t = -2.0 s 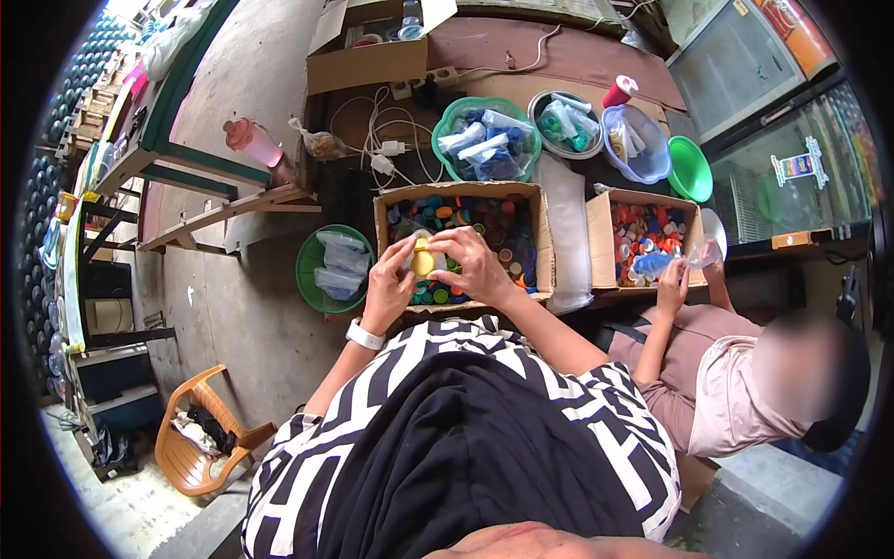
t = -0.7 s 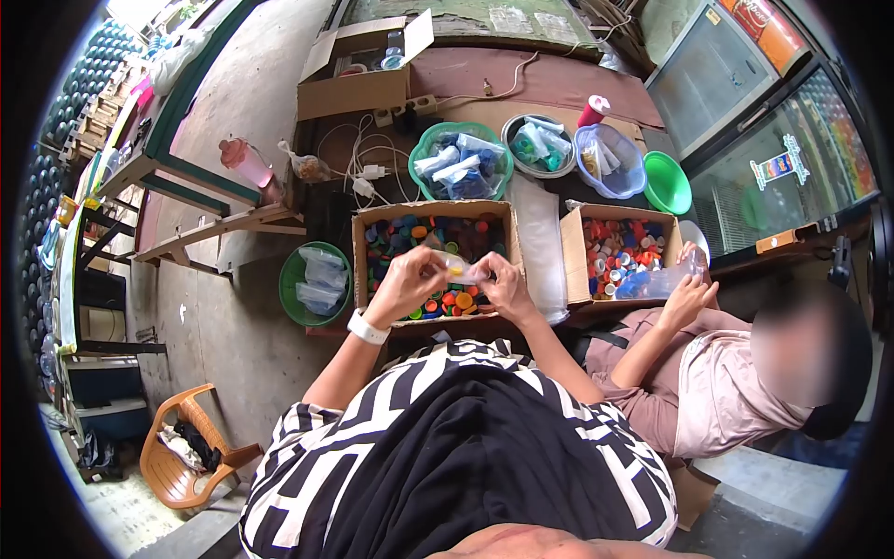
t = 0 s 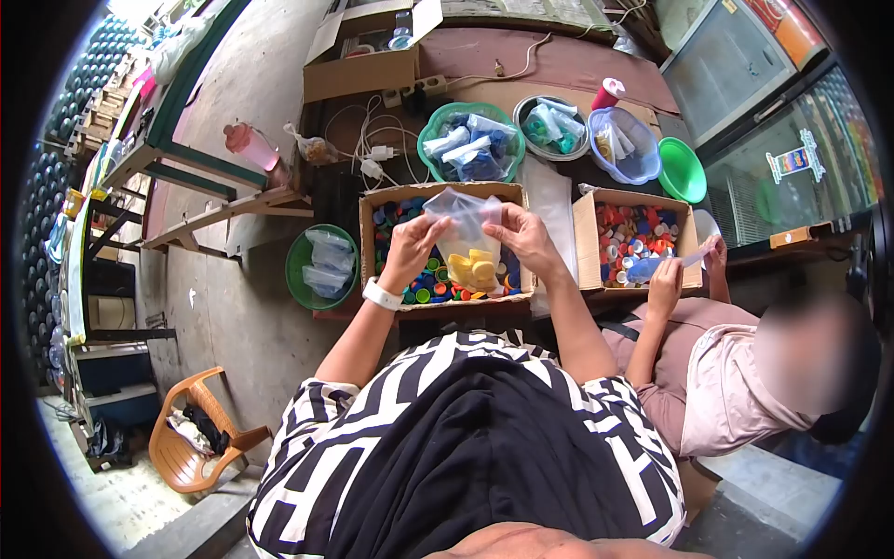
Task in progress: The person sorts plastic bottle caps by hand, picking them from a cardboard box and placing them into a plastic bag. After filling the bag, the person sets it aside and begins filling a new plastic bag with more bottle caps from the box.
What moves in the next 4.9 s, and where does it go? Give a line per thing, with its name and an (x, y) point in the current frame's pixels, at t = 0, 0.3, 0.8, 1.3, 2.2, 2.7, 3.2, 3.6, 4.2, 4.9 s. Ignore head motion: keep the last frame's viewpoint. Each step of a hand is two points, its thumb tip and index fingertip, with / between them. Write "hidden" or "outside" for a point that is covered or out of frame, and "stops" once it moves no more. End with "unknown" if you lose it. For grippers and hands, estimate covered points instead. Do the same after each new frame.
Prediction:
clear plastic bag of yellow caps: (467, 245) (471, 215) (461, 279) (455, 281) (450, 282) (451, 279) (448, 284) (448, 275) (547, 151) (648, 150)
left hand: (445, 219)/(451, 222) (451, 217)/(453, 221) (444, 281)/(444, 297) (439, 296)/(429, 288) (443, 303)/(435, 304) (450, 300)/(443, 287) (438, 279)/(433, 276) (441, 279)/(438, 268) (442, 286)/(431, 271) (437, 280)/(433, 271)
right hand: (493, 213)/(487, 210) (498, 221)/(491, 225) (481, 290)/(492, 280) (472, 313)/(473, 296) (471, 290)/(476, 291) (463, 300)/(473, 297) (459, 299)/(457, 280) (456, 272)/(460, 266) (566, 150)/(565, 152) (655, 146)/(662, 152)

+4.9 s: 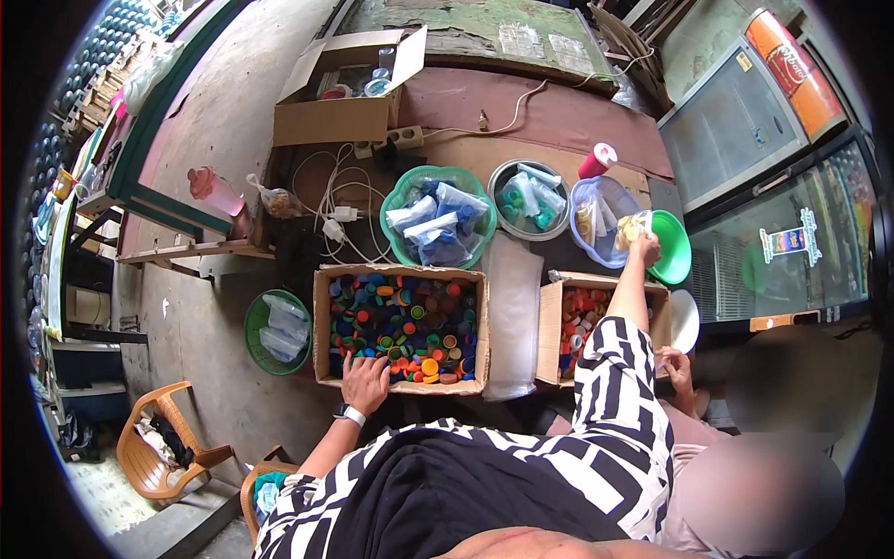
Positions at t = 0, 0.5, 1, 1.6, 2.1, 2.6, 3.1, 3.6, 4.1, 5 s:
clear plastic bag for brown and orange caps: hidden hidden hidden (523, 321) (515, 323) (469, 338) (451, 333) (456, 338) (420, 370) (311, 348)
left hand: (387, 366)/(385, 355) (388, 365)/(385, 355) (389, 368)/(388, 359) (372, 367)/(377, 360) (370, 368)/(377, 360) (444, 379)/(446, 364) (424, 354)/(422, 357) (423, 365)/(408, 372) (385, 370)/(374, 367) (285, 342)/(295, 322)
right hand: (641, 225)/(649, 231) (633, 248)/(642, 253) (582, 232)/(589, 226) (511, 361)/(516, 355) (528, 350)/(529, 350) (458, 348)/(462, 347) (423, 376)/(430, 360) (426, 380)/(430, 372) (421, 367)/(428, 361) (424, 329)/(430, 317)

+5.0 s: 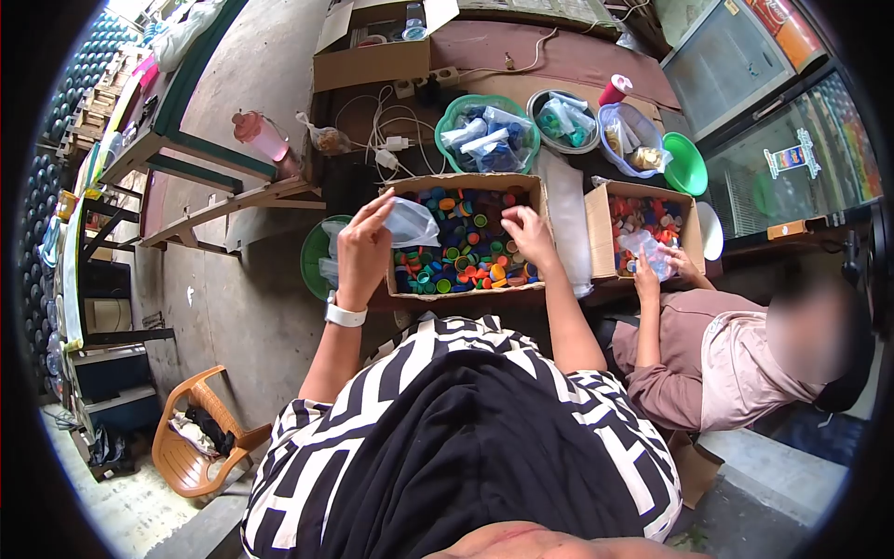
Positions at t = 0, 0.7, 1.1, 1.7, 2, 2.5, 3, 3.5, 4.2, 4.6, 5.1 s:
clear plastic bag for brown and orange caps: (411, 224) (379, 240) (380, 240) (421, 240) (423, 235) (404, 253) (420, 243) (445, 240) (440, 250) (439, 253) (451, 255)
brown bottle cap: hidden hidden hidden (463, 204) (420, 237) hidden hidden hidden hidden hidden hidden
orange bottle cap: hidden hidden hidden hidden hidden hidden (465, 194) (444, 244) hidden hidden hidden
left hand: (381, 223)/(395, 197) (356, 244)/(366, 212) (358, 242)/(372, 213) (399, 238)/(420, 204) (400, 240)/(421, 202) (378, 264)/(393, 227) (401, 251)/(420, 216) (422, 244)/(444, 210) (420, 258)/(441, 223) (415, 263)/(434, 227) (430, 265)/(444, 230)
right hand: (500, 220)/(503, 210) (484, 250)/(495, 246) (493, 226)/(497, 222) (473, 208)/(472, 209) (455, 209)/(455, 200) (453, 209)/(450, 197) (465, 200)/(470, 198) (501, 249)/(505, 243) (460, 238)/(462, 225) (491, 238)/(489, 231) (484, 231)/(487, 225)

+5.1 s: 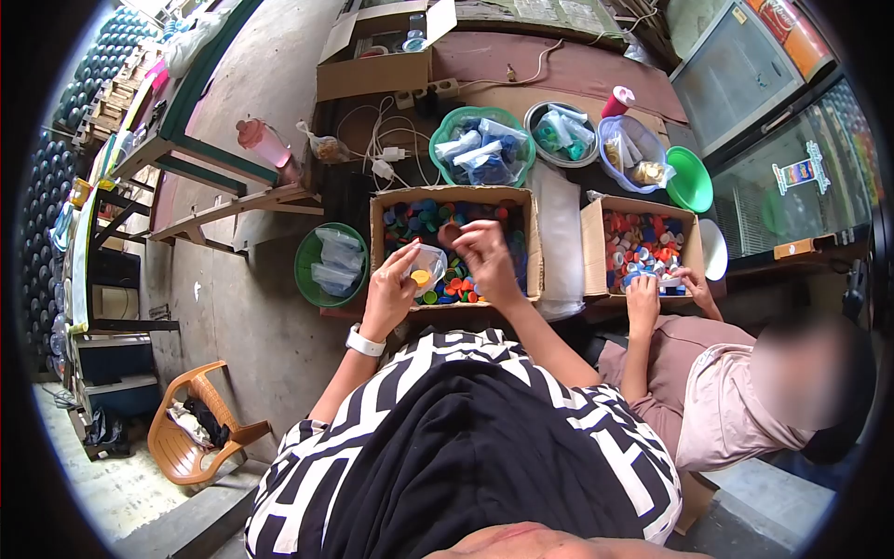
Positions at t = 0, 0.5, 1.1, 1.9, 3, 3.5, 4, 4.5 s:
clear plastic bag for brown and orange caps: (426, 268) (419, 273) (413, 268) (397, 257) (412, 261) (408, 272) (419, 262) (412, 255)
brown bottle cap: (450, 235) (418, 273) (409, 270) hidden hidden hidden hidden hidden
brown bottle cap: hidden hidden hidden hidden hidden hidden (480, 246) (408, 259)
left hand: (406, 277)/(421, 243) (401, 287)/(410, 249) (392, 277)/(402, 243) (379, 265)/(394, 232) (392, 270)/(407, 235) (392, 290)/(399, 251) (401, 271)/(416, 237) (396, 264)/(414, 230)
right hand: (458, 245)/(461, 240) (503, 227)/(498, 219) (490, 214)/(493, 206) (479, 245)/(480, 242) (510, 213)/(508, 208) (504, 211)/(505, 207) (486, 241)/(489, 238) (439, 243)/(439, 234)

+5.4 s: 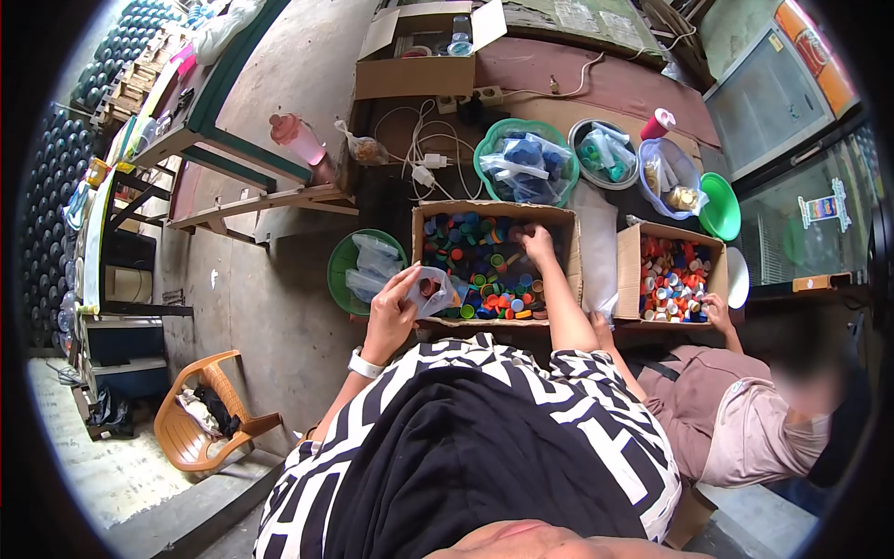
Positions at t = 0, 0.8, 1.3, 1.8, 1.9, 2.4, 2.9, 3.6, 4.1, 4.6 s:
clear plastic bag for brown and orange caps: (437, 291) (445, 281) (425, 284) (434, 277) (437, 278) (442, 275) (435, 276) (464, 271) (467, 282) (459, 292)
orange bottle cap: hidden hidden hidden (525, 237) (522, 239) (432, 270) (428, 283) hidden hidden hidden
yellow-orange bottle cap: hidden hidden hidden hidden hidden hidden hidden (464, 278) (472, 282) (462, 296)
left hand: (408, 303)/(421, 266) (421, 287)/(438, 255) (392, 290)/(406, 255) (414, 280)/(434, 248) (417, 279)/(439, 248) (419, 271)/(442, 241) (409, 273)/(431, 241) (446, 281)/(469, 244) (440, 291)/(460, 254) (439, 294)/(456, 261)
right hand: (517, 232)/(522, 225) (502, 237)/(503, 229) (506, 239)/(501, 225) (518, 237)/(531, 229) (516, 241)/(530, 229) (518, 248)/(525, 240) (514, 268)/(514, 257) (479, 287)/(476, 272) (531, 294)/(536, 290) (531, 293)/(538, 288)

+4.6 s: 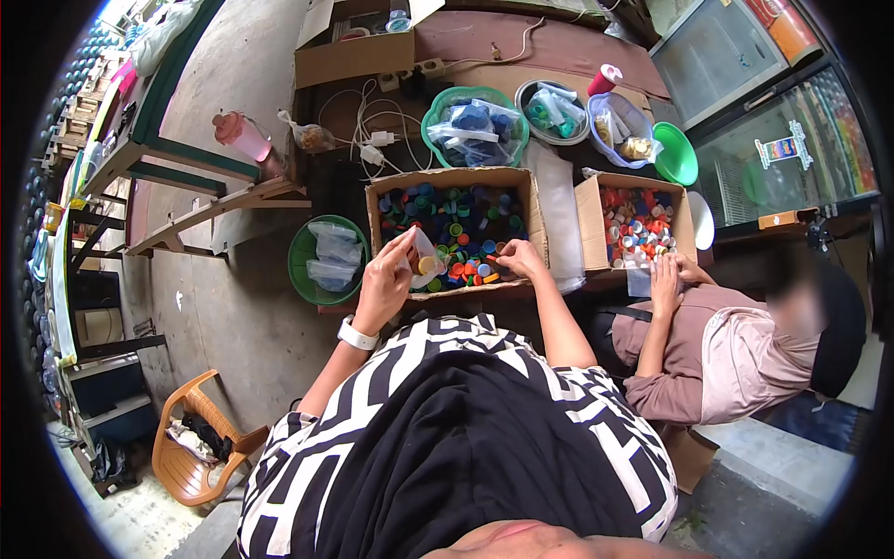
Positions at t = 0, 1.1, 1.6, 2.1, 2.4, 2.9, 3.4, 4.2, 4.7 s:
clear plastic bag for brown and orange caps: (423, 260) (423, 260) (422, 255) (436, 256) (447, 255) (406, 254) (402, 250) (383, 252) (320, 242)
brown bottle cap: (501, 250) (418, 261) (415, 261) hidden hidden hidden hidden hidden hidden
brown bottle cap: hidden hidden hidden (496, 237) (444, 259) hidden hidden hidden hidden
orange bottle cap: (490, 278) (490, 278) (490, 278) (490, 278) (492, 272) (495, 260) (499, 249) (382, 255) (317, 240)
left hand: (403, 266)/(416, 228) (402, 269)/(418, 228) (400, 269)/(413, 224) (418, 269)/(427, 225) (426, 265)/(438, 224) (380, 272)/(386, 226) (379, 265)/(390, 220) (350, 270)/(365, 220) (283, 254)/(277, 215)
right hand: (496, 257)/(503, 251) (492, 266)/(497, 259) (504, 267)/(504, 260) (498, 246)/(502, 231) (455, 261)/(455, 243) (483, 284)/(494, 269) (496, 248)/(499, 250) (476, 216)/(477, 209) (463, 263)/(469, 236)

